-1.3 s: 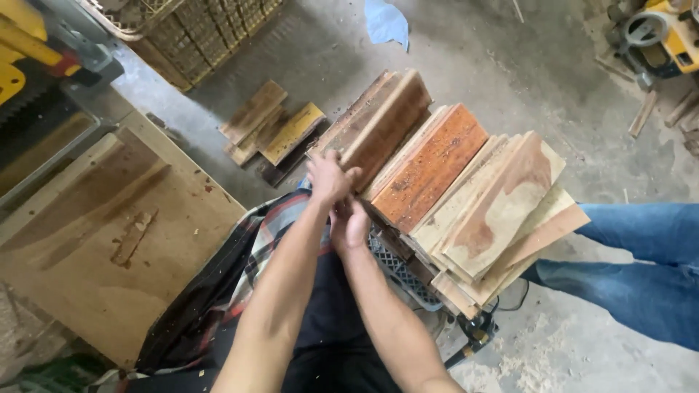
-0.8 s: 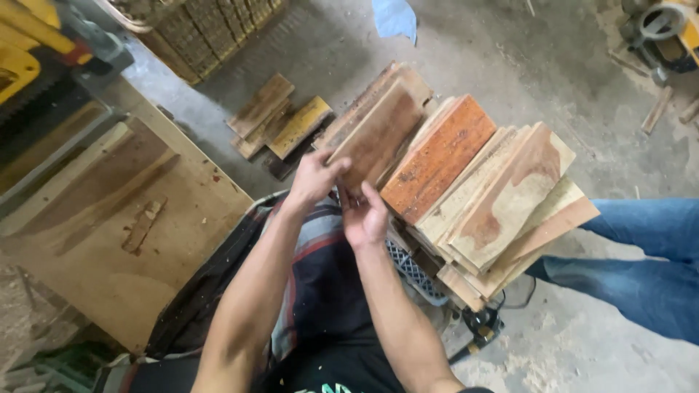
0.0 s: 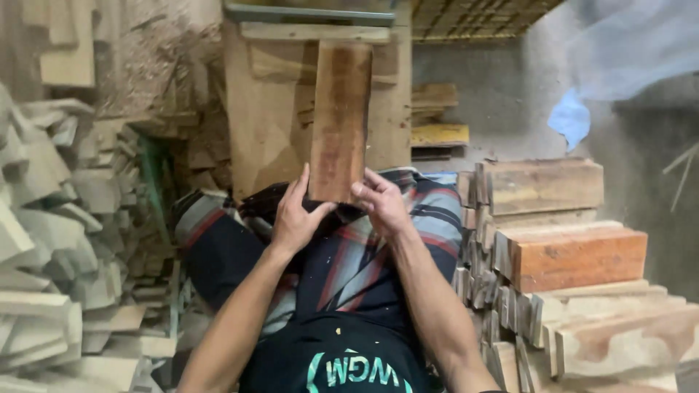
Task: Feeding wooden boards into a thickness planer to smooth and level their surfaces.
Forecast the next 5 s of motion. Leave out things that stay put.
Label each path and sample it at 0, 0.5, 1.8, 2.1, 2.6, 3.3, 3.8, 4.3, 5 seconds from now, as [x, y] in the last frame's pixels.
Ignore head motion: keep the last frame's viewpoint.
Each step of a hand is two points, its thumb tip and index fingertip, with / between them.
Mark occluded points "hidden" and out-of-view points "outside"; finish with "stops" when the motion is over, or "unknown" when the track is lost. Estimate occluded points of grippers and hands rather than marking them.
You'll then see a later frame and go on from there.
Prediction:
brown wooden board: [340, 120] [325, 64] outside outside outside hidden hidden hidden hidden
left hand: [332, 208]/[306, 163] [328, 148]/[301, 109] [315, 20]/[293, 6] [314, 6]/[300, 2] outside outside [340, 41]/outside [331, 57]/outside [328, 53]/outside
right hand: [350, 187]/[354, 165] [330, 154]/[346, 115] [341, 12]/[363, 8] [341, 4]/[363, 7] outside outside [348, 25]/outside [372, 56]/[359, 1] [375, 52]/outside

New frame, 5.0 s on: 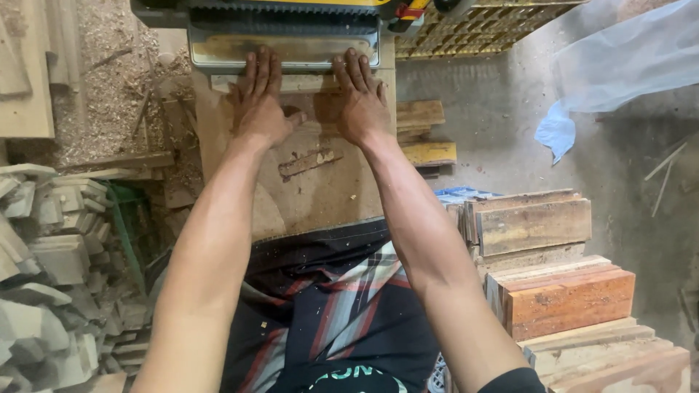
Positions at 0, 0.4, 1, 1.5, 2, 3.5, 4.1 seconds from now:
orange wooden board: [571, 305] [571, 305] [571, 305] [571, 305] [599, 309] [327, 131] [308, 81]
left hand: [306, 115]/[273, 53] [304, 120]/[276, 61] [487, 229]/[491, 203] [552, 304]/[549, 279] [563, 342]/[569, 316] [330, 215]/[312, 185] [304, 163]/[281, 125]
right hand: [356, 111]/[338, 57] [354, 129]/[351, 87] [485, 251]/[513, 251] [514, 293]/[521, 284] [533, 344]/[533, 348] [354, 217]/[359, 197] [313, 158]/[323, 132]

